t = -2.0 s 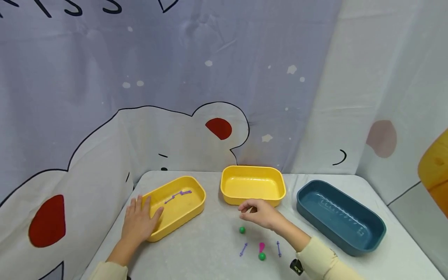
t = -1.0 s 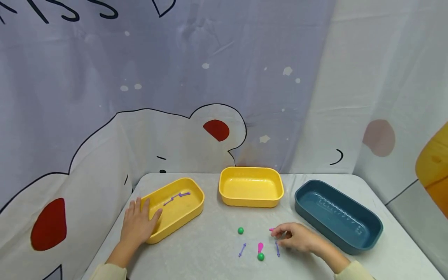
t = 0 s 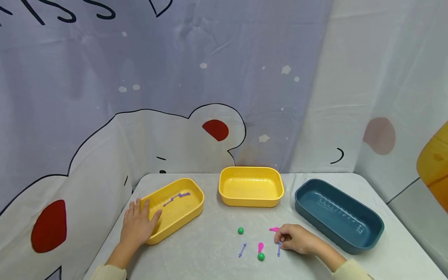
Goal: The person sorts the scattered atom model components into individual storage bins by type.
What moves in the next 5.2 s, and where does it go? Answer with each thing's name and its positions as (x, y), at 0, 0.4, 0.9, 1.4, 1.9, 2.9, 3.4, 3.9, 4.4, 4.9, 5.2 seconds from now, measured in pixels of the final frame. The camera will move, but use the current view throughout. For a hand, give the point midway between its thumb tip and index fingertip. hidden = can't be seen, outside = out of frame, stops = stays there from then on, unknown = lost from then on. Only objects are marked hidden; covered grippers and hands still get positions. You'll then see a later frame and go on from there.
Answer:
purple bond stick: (279, 249) (277, 247) (269, 235) (251, 224) (237, 216) (204, 200) (193, 193) (185, 189) (193, 201) stops
right hand: (275, 243) (277, 244) (270, 233) (252, 222) (237, 215) (205, 199) (193, 192) (187, 188) (187, 186) (202, 182) (207, 190)

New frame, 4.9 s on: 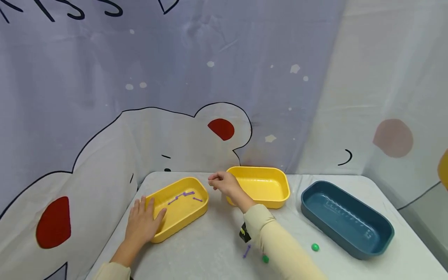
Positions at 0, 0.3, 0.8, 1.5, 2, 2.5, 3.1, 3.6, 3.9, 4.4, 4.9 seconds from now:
purple bond stick: (246, 251) (246, 251) (246, 251) (246, 251) (246, 251) (246, 251) (246, 251) (247, 252) (248, 252) (247, 249) (245, 242)
right hand: (207, 181) (212, 189) (228, 203) (242, 214) (246, 225) (246, 235) (247, 241) (246, 245) (246, 246) (247, 244) (247, 237)

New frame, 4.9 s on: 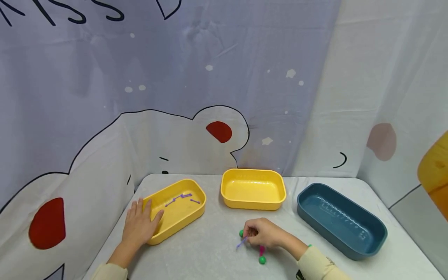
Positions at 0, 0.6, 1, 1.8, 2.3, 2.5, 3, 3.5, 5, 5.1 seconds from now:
purple bond stick: (242, 243) (235, 225) (227, 217) (209, 209) (199, 203) (194, 200) (186, 194) (182, 195) (185, 197) (185, 197)
right hand: (244, 238) (237, 222) (229, 216) (212, 207) (202, 202) (197, 199) (188, 194) (184, 190) (218, 193) (221, 195)

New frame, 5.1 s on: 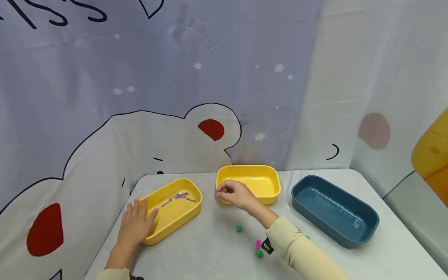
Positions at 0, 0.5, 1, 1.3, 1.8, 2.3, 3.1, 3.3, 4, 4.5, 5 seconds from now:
pink teardrop-shaped model piece: (272, 227) (272, 227) (272, 227) (272, 227) (272, 227) (272, 227) (272, 226) (272, 226) (272, 227) (270, 226) (265, 205)
left hand: (151, 203) (166, 195) (198, 186) (208, 184) (222, 183) (228, 183) unknown
right hand: (215, 193) (231, 200) (251, 206) (258, 210) (266, 217) (267, 221) (270, 226) (271, 227) (272, 228) (271, 226) (263, 207)

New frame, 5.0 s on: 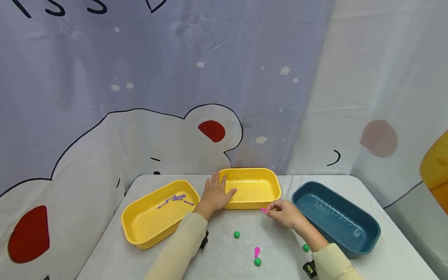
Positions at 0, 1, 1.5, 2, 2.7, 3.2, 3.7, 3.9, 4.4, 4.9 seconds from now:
pink teardrop-shaped model piece: (265, 210) (254, 181) (255, 178) (249, 193) stops
right hand: (263, 212) (252, 182) (253, 180) (251, 181) (248, 197) (252, 212) (253, 227) (252, 235) (254, 243) (254, 249)

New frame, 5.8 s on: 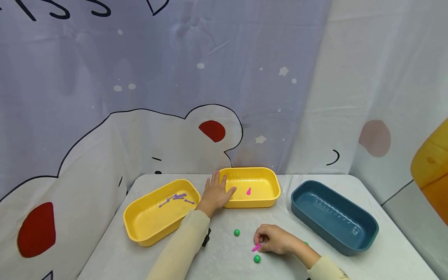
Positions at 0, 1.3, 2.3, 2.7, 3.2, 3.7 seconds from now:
pink teardrop-shaped model piece: (257, 247) (256, 234) (259, 207) (258, 198) (259, 188) (261, 182)
right hand: (255, 245) (256, 233) (259, 207) (258, 199) (258, 190) (260, 184)

